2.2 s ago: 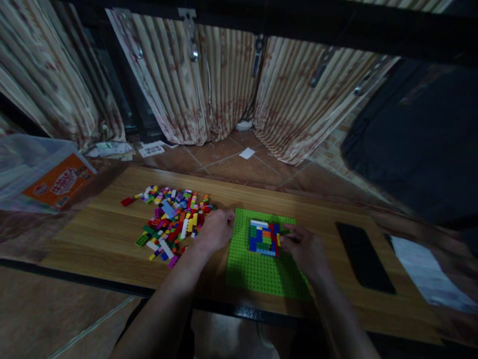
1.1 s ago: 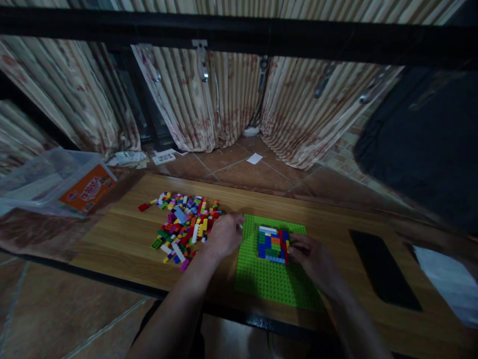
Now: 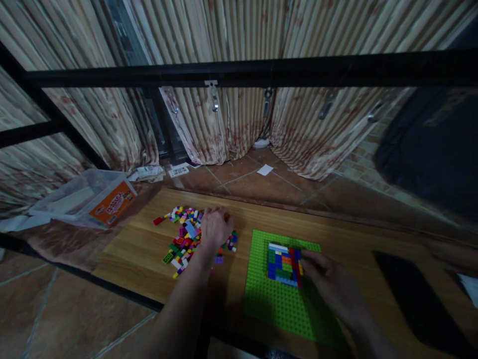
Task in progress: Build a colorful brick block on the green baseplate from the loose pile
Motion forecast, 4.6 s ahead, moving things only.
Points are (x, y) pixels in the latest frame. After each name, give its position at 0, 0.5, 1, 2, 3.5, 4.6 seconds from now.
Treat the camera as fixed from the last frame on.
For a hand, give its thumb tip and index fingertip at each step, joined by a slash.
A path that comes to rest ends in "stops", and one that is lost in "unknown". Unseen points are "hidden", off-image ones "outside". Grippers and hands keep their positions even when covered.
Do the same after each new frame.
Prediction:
small orange brick: hidden hidden hidden (264, 235) (287, 251) (288, 251)
left hand: (230, 216)/(230, 215) (220, 225)/(231, 217) (222, 226)/(231, 221) (266, 241)/(266, 235) (280, 246)/(279, 245) (278, 248)/(279, 248)
right hand: (303, 260)/(300, 254) (303, 261)/(298, 255) (302, 260)/(298, 255) (296, 254)/(290, 244) (290, 250)/(288, 244) (291, 249)/(286, 245)

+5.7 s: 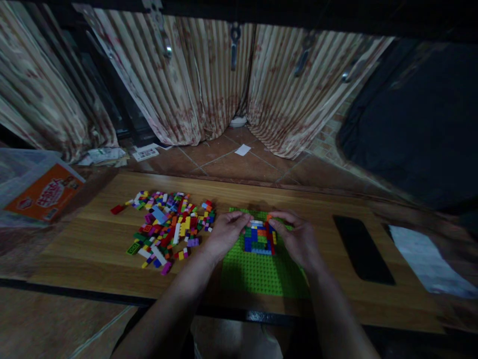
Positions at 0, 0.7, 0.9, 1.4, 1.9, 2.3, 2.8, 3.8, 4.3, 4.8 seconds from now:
left hand: (254, 216)/(254, 224) (251, 222)/(254, 224) (251, 223)/(254, 224) (251, 223)/(254, 224) (250, 222)/(254, 224) (250, 222)/(255, 224) (222, 205)/(225, 200) (252, 228)/(259, 209) (257, 226)/(264, 215) (256, 223)/(264, 215)
right hand: (269, 220)/(267, 217) (265, 225)/(261, 224) (268, 222)/(262, 221) (267, 222)/(260, 223) (267, 223)/(261, 223) (267, 223)/(261, 222) (266, 223)/(261, 220) (253, 223)/(250, 214) (260, 217)/(253, 214) (260, 217)/(252, 214)

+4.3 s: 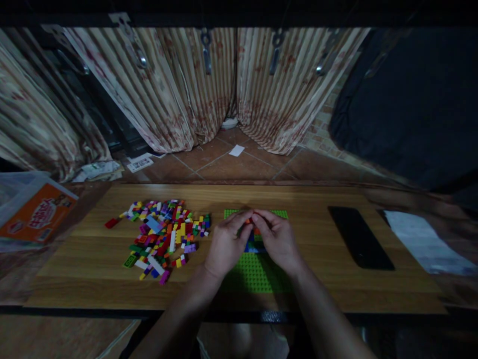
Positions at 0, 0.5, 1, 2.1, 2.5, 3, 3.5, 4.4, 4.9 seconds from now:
small red brick: (250, 219) (250, 219) (253, 218) (274, 224) (259, 220) (224, 236) (203, 236) hidden hidden
small light blue brick: hidden hidden hidden hidden hidden (209, 227) (197, 219) (276, 236) (275, 245)
left hand: (251, 226)/(257, 214) (250, 223)/(258, 214) (243, 218)/(248, 217) (233, 246)/(242, 239) (227, 240)/(235, 243) (207, 229)/(215, 225) (202, 217)/(205, 213) (241, 234)/(245, 232) (241, 236)/(245, 237)
right hand: (254, 217)/(247, 214) (253, 217)/(246, 214) (257, 215)/(250, 211) (277, 222)/(271, 220) (261, 220)/(257, 217) (228, 236)/(218, 236) (213, 238)/(203, 233) (278, 241)/(275, 237) (277, 252)/(271, 245)

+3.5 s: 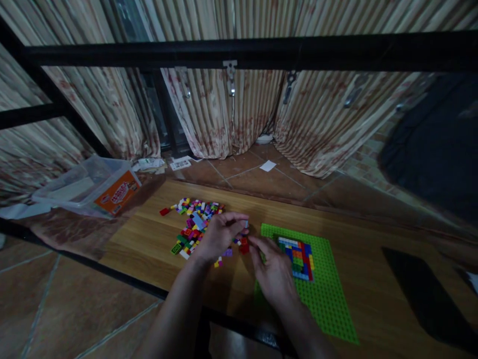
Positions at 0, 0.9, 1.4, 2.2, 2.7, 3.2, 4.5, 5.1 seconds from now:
small light blue brick: (246, 224) (320, 263) (317, 272) stops
left hand: (250, 223)/(250, 220) (281, 249)/(284, 249) (281, 252)/(283, 254) (281, 254)/(283, 256) (280, 254)/(283, 256) (279, 257)/(283, 257) (225, 209)/(228, 209) (229, 211)/(232, 209)
right hand: (255, 247)/(245, 238) (321, 268)/(316, 263) (319, 280)/(310, 270) (319, 271)/(315, 258) (317, 270)/(315, 257) (317, 271)/(313, 258) (227, 263)/(219, 259) (224, 267)/(215, 260)

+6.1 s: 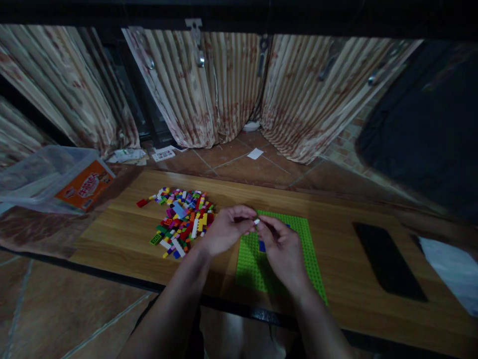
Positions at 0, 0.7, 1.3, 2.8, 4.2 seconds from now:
small white brick: (257, 221) (294, 217) (285, 243) stops
left hand: (259, 225)/(259, 219) (263, 223)/(267, 221) (262, 223)/(268, 223) (261, 225)/(267, 224) (266, 221)/(268, 219)
right hand: (259, 226)/(256, 218) (295, 221)/(288, 220) (289, 244)/(284, 244) (283, 244)/(283, 242) (289, 245)/(286, 243)

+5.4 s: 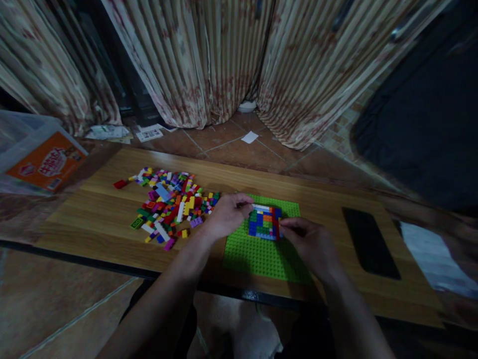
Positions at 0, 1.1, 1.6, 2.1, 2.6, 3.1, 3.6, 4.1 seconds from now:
small white brick: (280, 222) (272, 230) hidden hidden hidden hidden hidden hidden
left hand: (254, 208)/(257, 207) (253, 210)/(256, 208) (251, 207)/(253, 205) (253, 213)/(257, 208) (255, 220)/(257, 208) (247, 210)/(256, 204) (187, 174)/(190, 170) (180, 175)/(184, 171)
right hand: (279, 227)/(277, 226) (273, 231)/(271, 231) (296, 210)/(291, 212) (287, 214)/(282, 209) (285, 215)/(280, 209) (269, 210)/(265, 208) (204, 220)/(193, 217) (205, 220)/(196, 217)

